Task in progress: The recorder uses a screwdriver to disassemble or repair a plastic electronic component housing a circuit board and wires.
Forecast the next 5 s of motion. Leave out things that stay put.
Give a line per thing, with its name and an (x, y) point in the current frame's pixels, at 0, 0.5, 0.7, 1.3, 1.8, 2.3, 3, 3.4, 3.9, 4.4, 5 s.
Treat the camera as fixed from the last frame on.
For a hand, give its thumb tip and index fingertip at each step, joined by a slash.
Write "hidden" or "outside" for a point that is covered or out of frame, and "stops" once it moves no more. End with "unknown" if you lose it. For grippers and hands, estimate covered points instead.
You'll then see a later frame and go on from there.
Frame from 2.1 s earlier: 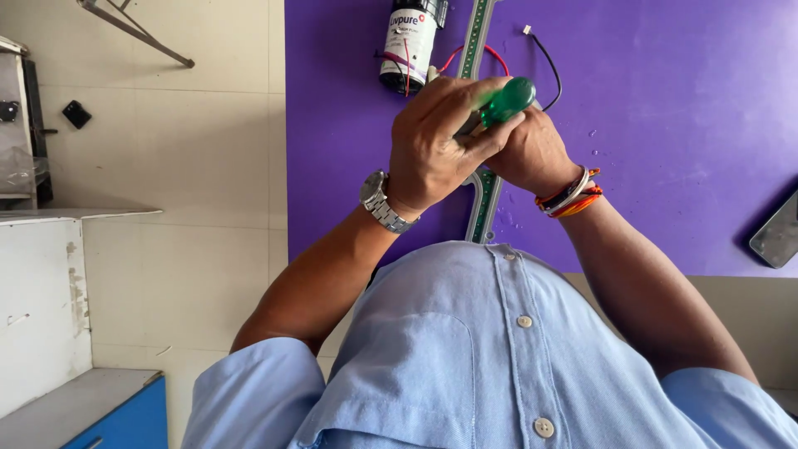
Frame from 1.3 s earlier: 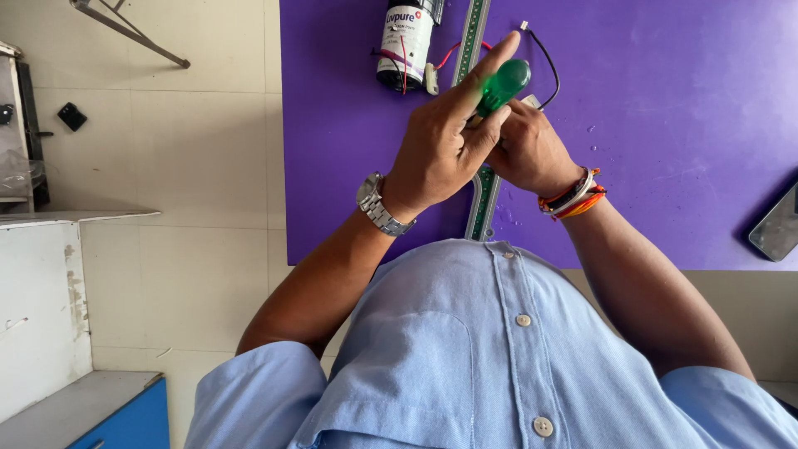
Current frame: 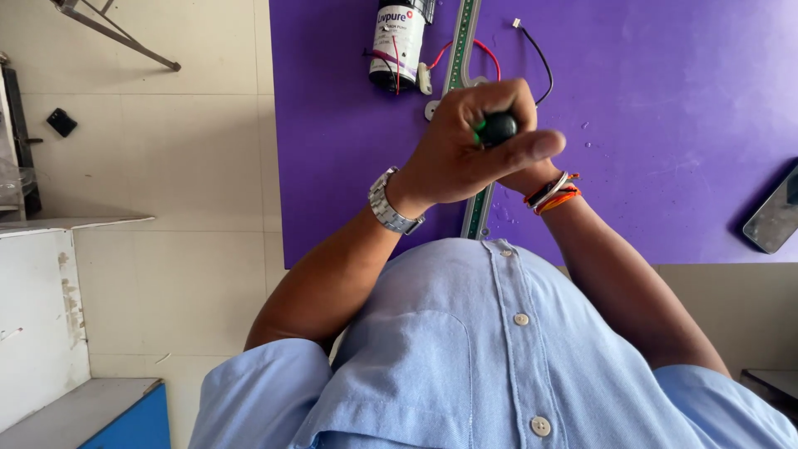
green-handled screwdriver: (494, 128) (464, 105) (479, 96) (479, 75) (474, 73) (494, 103) (495, 105) (462, 98) (406, 78) (432, 47) (441, 54)
grey plastic circuit board housing with wires: (459, 75) (482, 186) (482, 188) (481, 204) (480, 206) (456, 71) (458, 73) (477, 192) (468, 136) (474, 146) (474, 148)
left hand: (545, 138)/(504, 133) (473, 81)/(472, 100) (535, 113)/(513, 126) (528, 70)/(520, 99) (516, 81)/(519, 111) (510, 86)/(522, 82) (544, 121)/(534, 132) (490, 80)/(483, 113) (435, 60)/(450, 89) (460, 20)/(465, 56) (470, 33)/(474, 64)
right hand: (469, 124)/(463, 119) (472, 154)/(470, 119) (470, 150)/(468, 116) (475, 148)/(471, 119) (472, 147)/(468, 115) (487, 121)/(471, 113) (470, 134)/(476, 124) (471, 145)/(469, 119) (468, 165)/(475, 110) stops

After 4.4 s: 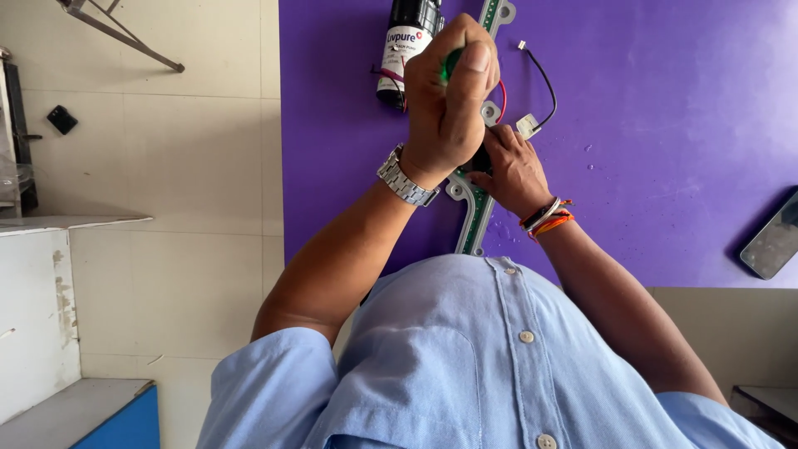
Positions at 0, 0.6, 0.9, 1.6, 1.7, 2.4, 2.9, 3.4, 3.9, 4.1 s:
green-handled screwdriver: (449, 67) (456, 74) (453, 72) (437, 41) (437, 43) (427, 51) (428, 58) (439, 61) (453, 63) (485, 86)
grey plastic circuit board housing with wires: (478, 160) (477, 161) (478, 162) (474, 156) (474, 156) (473, 154) (474, 155) (476, 159) (478, 164) (471, 188)
left hand: (478, 44)/(480, 77) (486, 56)/(488, 85) (483, 54)/(484, 83) (465, 21)/(473, 49) (464, 26)/(472, 53) (454, 34)/(464, 54) (451, 42)/(464, 62) (464, 44)/(474, 62) (479, 49)/(486, 66) (507, 66)/(509, 83)

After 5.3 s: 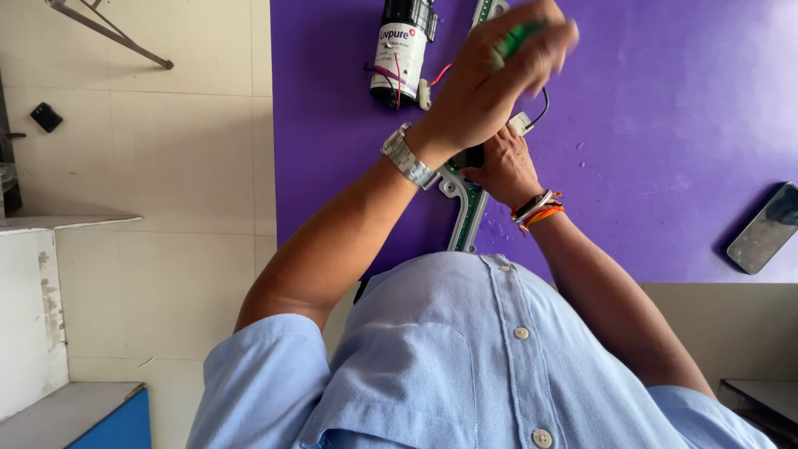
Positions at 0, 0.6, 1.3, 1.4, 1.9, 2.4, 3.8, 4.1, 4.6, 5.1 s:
green-handled screwdriver: (514, 41) (501, 28) (524, 17) (500, 11) hidden hidden (553, 51) (621, 63) (606, 71) (621, 115)
left hand: (567, 66)/(554, 90) outside/(533, 39) (583, 30)/(545, 66) outside/(546, 27) (555, 11)/(548, 52) (571, 22)/(541, 63) (555, 58)/outside (480, 165)/(501, 109) (458, 170)/(478, 124) (457, 178)/(471, 132)
right hand: (464, 176)/(470, 126) (466, 177)/(469, 128) (464, 179)/(466, 124) (464, 177)/(466, 130) (464, 177)/(469, 124) (461, 177)/(466, 119) (542, 79)/(544, 74) (595, 76)/(584, 68) (563, 96)/(562, 78) (560, 118)/(573, 108)

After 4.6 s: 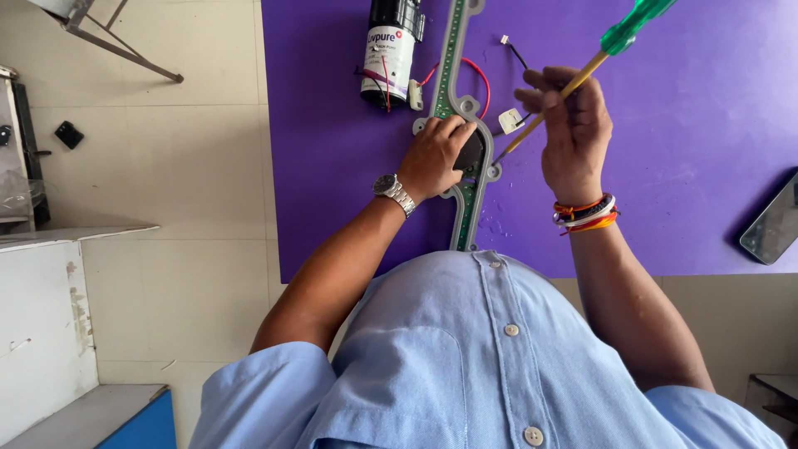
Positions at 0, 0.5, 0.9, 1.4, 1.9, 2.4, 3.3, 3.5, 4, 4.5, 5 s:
green-handled screwdriver: (595, 64) (613, 106) (566, 115) (547, 129) (528, 153) (538, 149) (475, 156) (482, 157) (599, 54) (585, 130) (621, 130)
grey plastic circuit board housing with wires: (466, 147) (460, 149) (463, 147) (462, 146) (460, 148) (457, 146) (454, 143) (454, 143) (457, 148) (457, 147) (482, 135)
left hand: (457, 169)/(474, 122) (456, 178)/(466, 132) (462, 174)/(472, 126) (458, 175)/(472, 124) (438, 162)/(471, 126) (429, 144)/(464, 123) (428, 146)/(462, 125) (438, 150)/(461, 122) (439, 151)/(457, 121) (423, 154)/(412, 144) (477, 140)/(468, 131)
right hand: (553, 91)/(551, 73) (551, 114)/(563, 103) (519, 131)/(527, 125) (507, 141)/(516, 136) (490, 165)/(488, 156) (492, 159)/(495, 152) (448, 172)/(449, 160) (449, 170)/(457, 158) (582, 82)/(579, 88) (577, 159)/(589, 163) (462, 176)/(503, 118)

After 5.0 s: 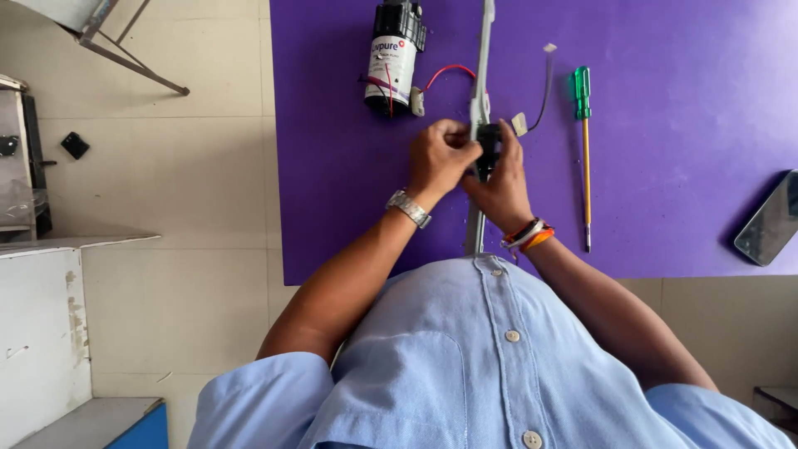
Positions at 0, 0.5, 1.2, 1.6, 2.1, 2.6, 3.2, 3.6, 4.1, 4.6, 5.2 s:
grey plastic circuit board housing with wires: (483, 137) (554, 116) (532, 144) (555, 140) (539, 114) (544, 120) (588, 119) (588, 110) (587, 119) (584, 122) (580, 116)
left hand: (478, 143)/(469, 134) (483, 141)/(472, 124) (518, 191)/(507, 150) (528, 172)/(522, 147) (505, 129)/(502, 73) (510, 134)/(509, 58) (453, 195)/(480, 112) (449, 178)/(460, 123) (460, 209)/(481, 203) (468, 248)/(475, 233) (457, 242)/(452, 220)
right hand: (464, 178)/(503, 121) (574, 149)/(568, 112) (583, 186)/(552, 159) (616, 177)/(583, 134) (560, 185)/(565, 142) (549, 197)/(546, 169) (577, 193)/(570, 176) (583, 183)/(577, 168) (588, 190)/(582, 177) (585, 188)/(579, 174) (584, 188)/(579, 168)

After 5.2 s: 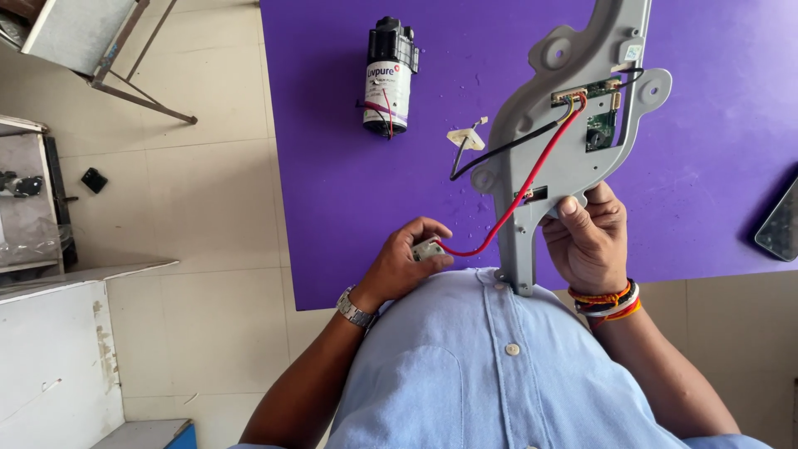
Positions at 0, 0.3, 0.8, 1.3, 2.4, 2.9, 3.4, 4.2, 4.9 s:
grey plastic circuit board housing with wires: (564, 130) (559, 133) (552, 133) (558, 129) (557, 126) (540, 125) (506, 129) (454, 157) (492, 126)
left hand: (452, 261)/(448, 238) (419, 229)/(416, 205) (398, 209)/(389, 190) (400, 212)/(379, 183) (381, 181)/(386, 157) (419, 192)/(398, 152) (498, 213)/(483, 150) (439, 197)/(419, 217) (417, 172)/(438, 105)
right hand: (571, 203)/(565, 183) (567, 203)/(561, 183) (562, 205)/(556, 182) (570, 201)/(561, 180) (567, 197)/(560, 184) (555, 198)/(550, 171) (511, 204)/(522, 179) (493, 230)/(506, 204) (527, 203)/(514, 210)

